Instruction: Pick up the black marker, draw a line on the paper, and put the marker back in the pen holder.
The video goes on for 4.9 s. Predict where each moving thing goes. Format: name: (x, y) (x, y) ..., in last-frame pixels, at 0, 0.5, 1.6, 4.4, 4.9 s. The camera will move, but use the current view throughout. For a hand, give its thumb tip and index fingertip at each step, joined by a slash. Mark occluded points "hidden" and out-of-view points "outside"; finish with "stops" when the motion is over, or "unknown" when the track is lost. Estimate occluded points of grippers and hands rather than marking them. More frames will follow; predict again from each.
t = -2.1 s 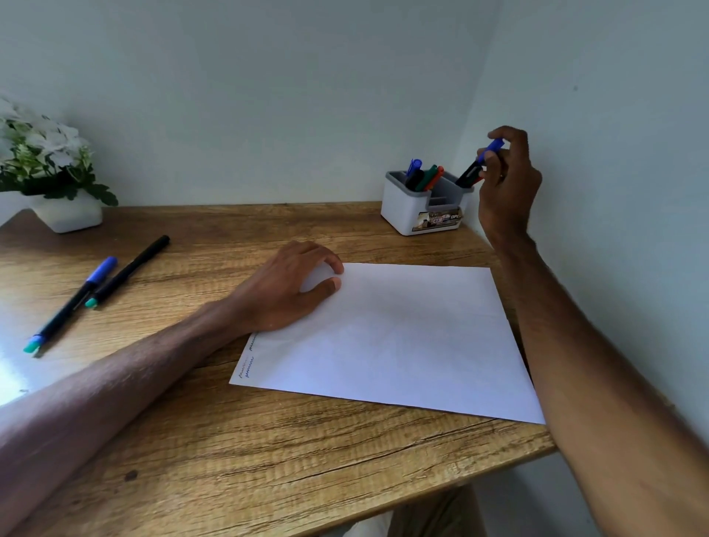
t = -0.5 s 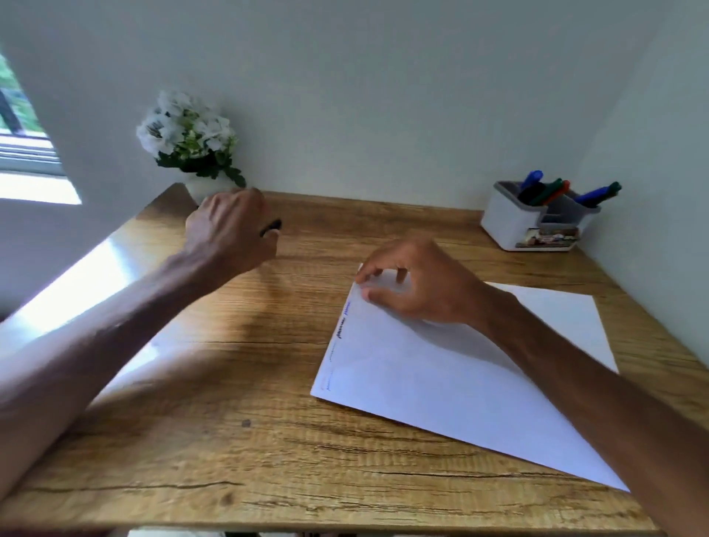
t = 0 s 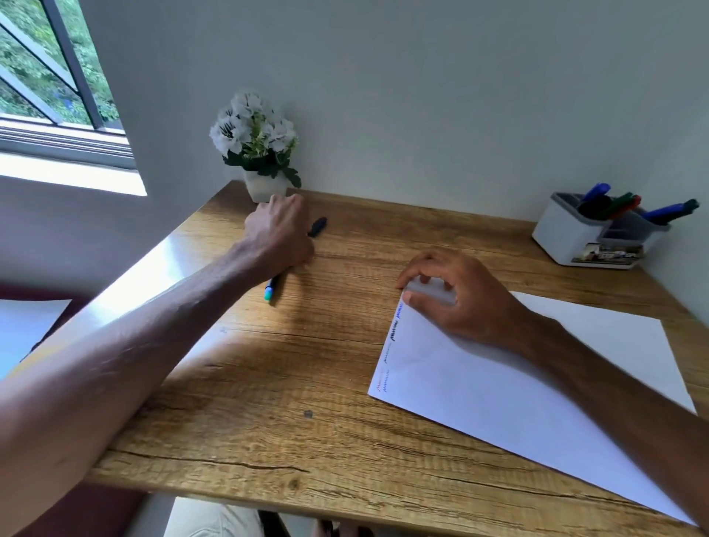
black marker: (295, 258) (407, 232) (453, 254) hidden hidden
black marker cap: (317, 228) (435, 200) (381, 227) (410, 304) (409, 304)
left hand: (301, 232)/(298, 232) (407, 243)/(402, 234) (370, 233)/(377, 237) (426, 324)/(437, 305) (427, 324)/(438, 304)
right hand: (405, 295)/(400, 288) (417, 226)/(405, 230) (457, 237)/(436, 235) unknown

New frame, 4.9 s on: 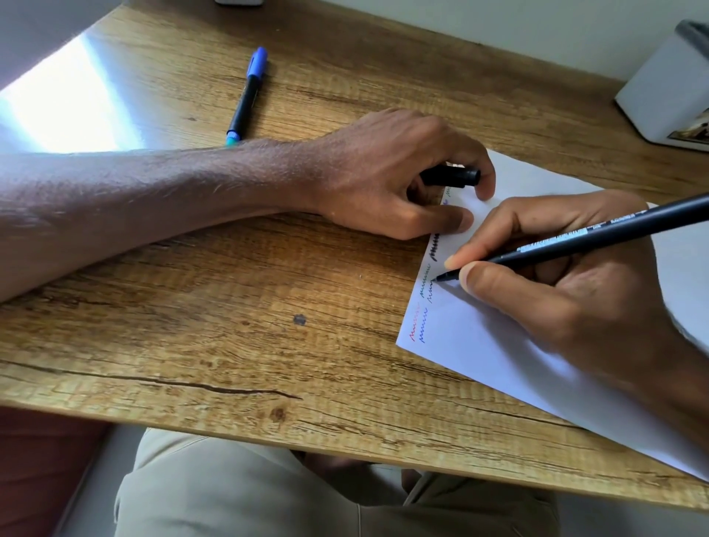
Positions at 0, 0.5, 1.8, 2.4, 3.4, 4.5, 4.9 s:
black marker: hidden (578, 231) (601, 176) (579, 147) outside outside outside
white sheet of paper: (565, 327) (565, 327) (565, 327) (565, 327) (583, 315) (582, 320) (593, 322)
black marker cap: (451, 176) (450, 175) (487, 169) hidden outside outside outside
left hand: (479, 205)/(491, 180) (474, 211)/(488, 189) (483, 159)/(471, 188) (487, 152)/(479, 183) (675, 145)/(595, 167) (630, 208)/(618, 167) (629, 209)/(616, 166)

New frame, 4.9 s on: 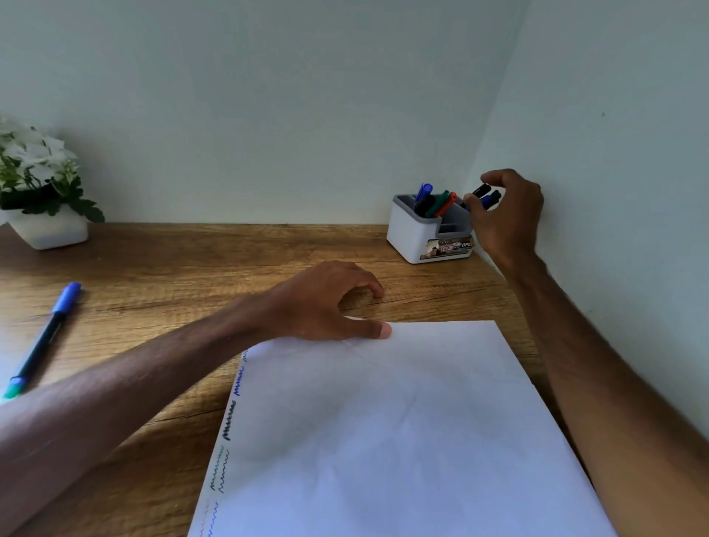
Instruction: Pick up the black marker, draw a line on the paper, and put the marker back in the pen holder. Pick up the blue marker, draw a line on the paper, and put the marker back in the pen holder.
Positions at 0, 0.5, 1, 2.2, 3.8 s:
blue-capped marker: (43, 340) (43, 340) (43, 340) (140, 297) (284, 260)
white sheet of paper: (388, 430) (386, 426) (325, 435) stops
blue marker cap: (67, 298) (67, 298) (67, 298) (142, 237) (183, 292)
left hand: (390, 326)/(384, 292) (393, 325)/(384, 296) (249, 294)/(260, 289) (143, 265)/(160, 262) (199, 376)/(208, 321)
right hand: (467, 196)/(484, 178) (434, 189)/(428, 171) (295, 279)/(280, 277) (213, 277)/(213, 293) (263, 233)/(250, 243)

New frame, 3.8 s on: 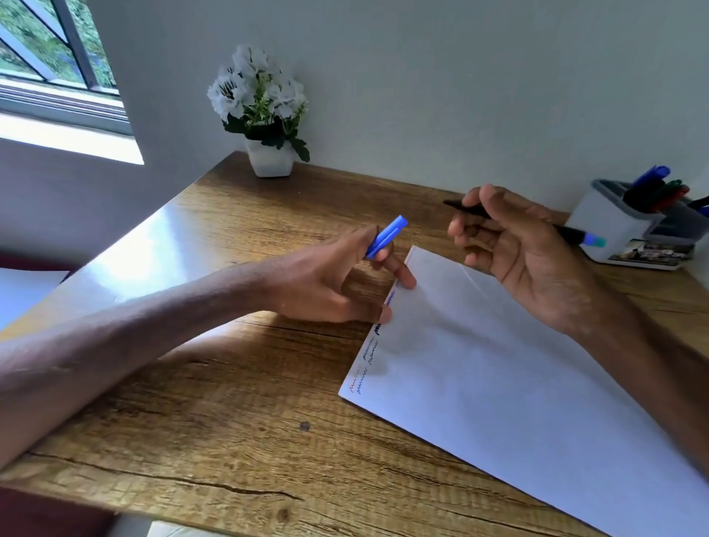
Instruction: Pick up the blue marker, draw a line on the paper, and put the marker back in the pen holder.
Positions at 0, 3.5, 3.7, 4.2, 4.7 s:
blue-capped marker: (526, 225) hidden hidden (510, 300) (510, 290)
blue marker cap: (387, 236) hidden hidden hidden (395, 262)

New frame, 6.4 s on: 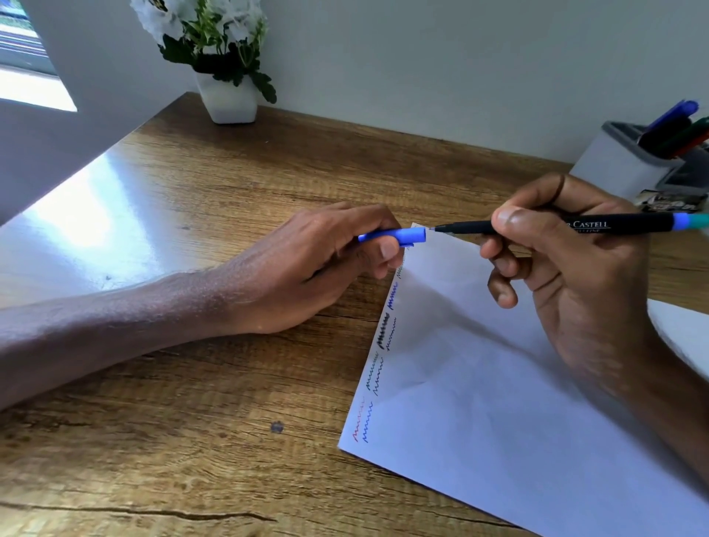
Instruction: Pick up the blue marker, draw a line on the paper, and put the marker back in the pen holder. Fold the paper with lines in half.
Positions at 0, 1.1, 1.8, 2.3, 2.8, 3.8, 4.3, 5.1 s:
blue-capped marker: (576, 225) (477, 192) outside outside outside outside stops
white sheet of paper: (526, 399) (526, 399) (515, 386) (526, 375) (526, 375) (527, 368) (527, 331) (537, 393)
blue marker cap: (393, 236) (410, 189) outside outside outside outside stops
left hand: (393, 237)/(393, 259) (402, 203)/(407, 200) (592, 290)/(572, 266) (606, 285)/(580, 261) (602, 281)/(580, 258) (551, 250)/(562, 241) (451, 199)/(472, 178) (438, 257)/(434, 235)
right hand: (499, 217)/(502, 224) (510, 194)/(499, 183) outside outside outside (650, 213)/(621, 223) (485, 315)/(485, 288) (485, 248)/(488, 222)

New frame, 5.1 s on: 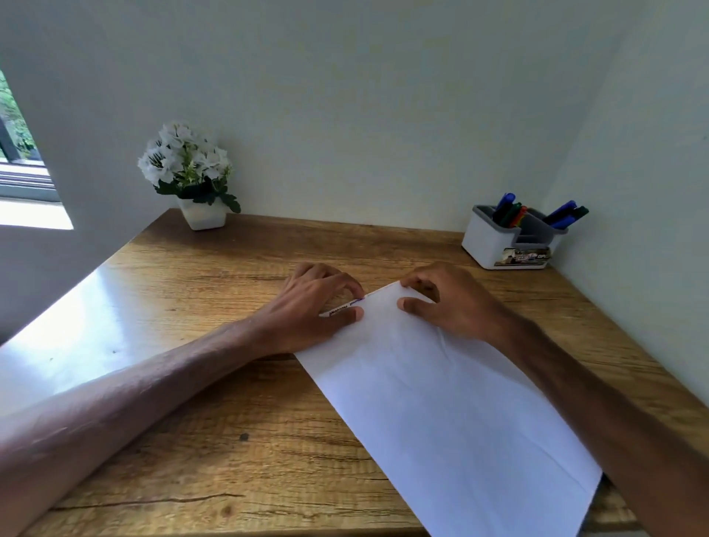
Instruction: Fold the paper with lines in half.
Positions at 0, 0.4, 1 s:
white sheet of paper: (449, 404) (413, 368) (395, 337)
left hand: (360, 310)/(361, 295) (353, 282)/(351, 272) (364, 310)/(365, 285)
right hand: (398, 300)/(401, 282) (409, 277)/(409, 272) (409, 298)/(419, 279)

